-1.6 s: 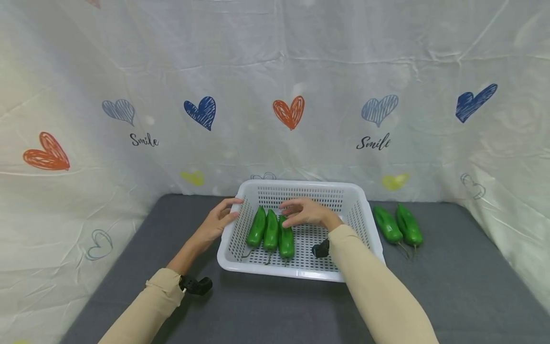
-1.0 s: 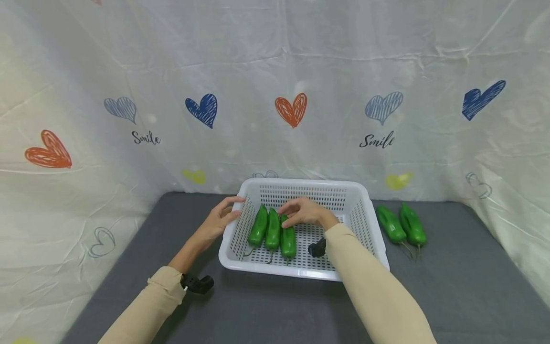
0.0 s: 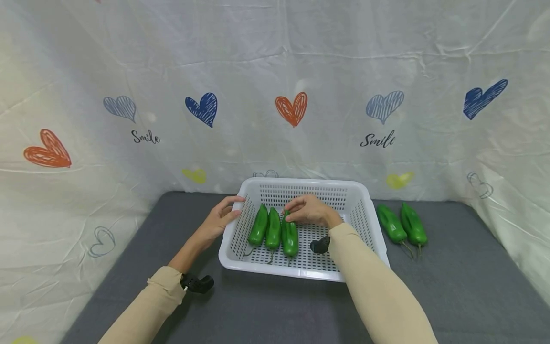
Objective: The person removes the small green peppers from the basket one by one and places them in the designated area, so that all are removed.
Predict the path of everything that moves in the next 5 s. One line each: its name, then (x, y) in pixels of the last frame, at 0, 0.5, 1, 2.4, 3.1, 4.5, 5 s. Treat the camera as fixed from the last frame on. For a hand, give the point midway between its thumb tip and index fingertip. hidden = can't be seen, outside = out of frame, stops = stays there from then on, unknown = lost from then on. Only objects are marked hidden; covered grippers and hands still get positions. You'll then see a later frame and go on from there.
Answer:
small green pepper: (290, 236) (292, 231) (294, 220) (299, 203) (312, 200) (377, 196) (402, 200)
right hand: (283, 216) (285, 208) (289, 198) (295, 179) (307, 175) (375, 171) (401, 174)

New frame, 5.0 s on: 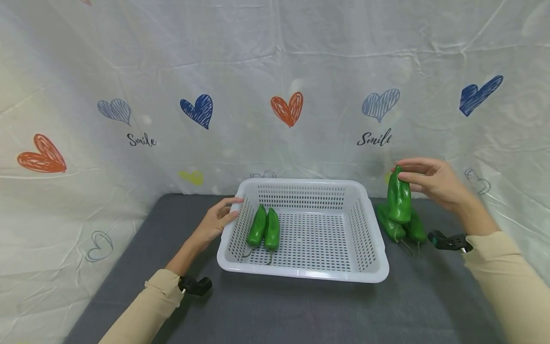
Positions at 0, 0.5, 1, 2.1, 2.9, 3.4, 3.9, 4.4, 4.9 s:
small green pepper: (399, 198) (419, 207) (434, 214) (435, 226) stops
right hand: (397, 172) (417, 182) (431, 191) (429, 204) (432, 207) (439, 195) (423, 188) (387, 182) (354, 173)

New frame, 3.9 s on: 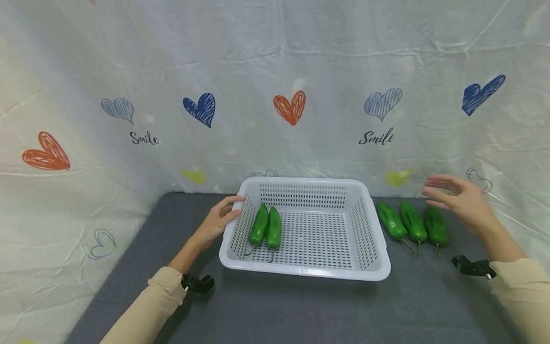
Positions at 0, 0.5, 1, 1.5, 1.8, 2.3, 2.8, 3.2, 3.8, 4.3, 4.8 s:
right hand: (424, 187) (389, 181) (356, 171) (321, 173) (304, 176) (289, 187) (281, 199) (276, 208) (269, 213) (265, 216) (267, 217)

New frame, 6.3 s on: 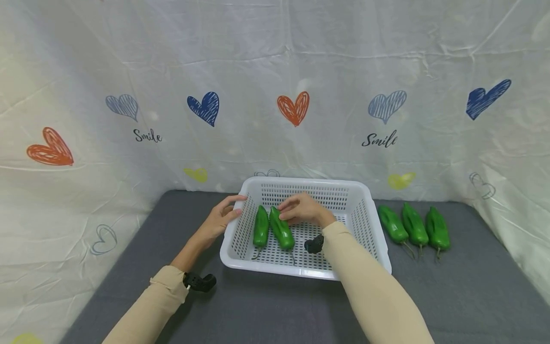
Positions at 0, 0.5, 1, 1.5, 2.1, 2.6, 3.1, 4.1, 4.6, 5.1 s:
small green pepper: (282, 229) (288, 220) (292, 209) (298, 201) (306, 193) (321, 192) (346, 194) (421, 205) (444, 226) (456, 229)
right hand: (276, 216) (283, 205) (288, 195) (295, 185) (305, 177) (322, 176) (348, 177) (429, 188) (448, 209) (458, 213)

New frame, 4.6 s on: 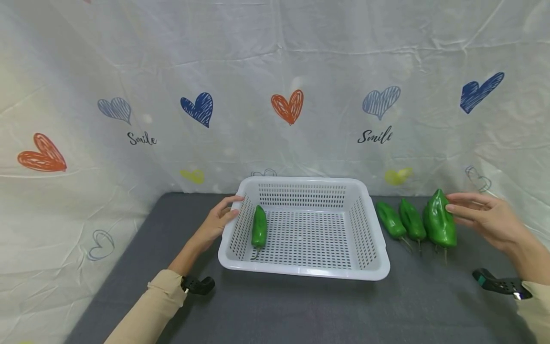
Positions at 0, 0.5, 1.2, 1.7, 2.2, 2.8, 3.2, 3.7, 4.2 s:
small green pepper: (441, 221) (453, 223) (464, 224) (461, 225) (458, 226) stops
right hand: (444, 204) (454, 207) (463, 208) (462, 211) unknown

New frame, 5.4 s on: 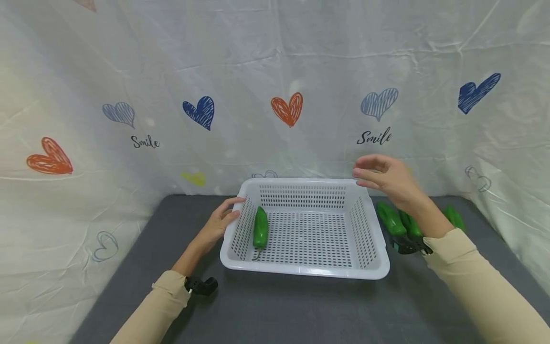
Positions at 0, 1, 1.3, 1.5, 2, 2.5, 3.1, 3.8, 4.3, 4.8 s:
right hand: (353, 169) (291, 177) (282, 183) (277, 189) (266, 202) (261, 208) (258, 211) (253, 215) (253, 214) (257, 207)

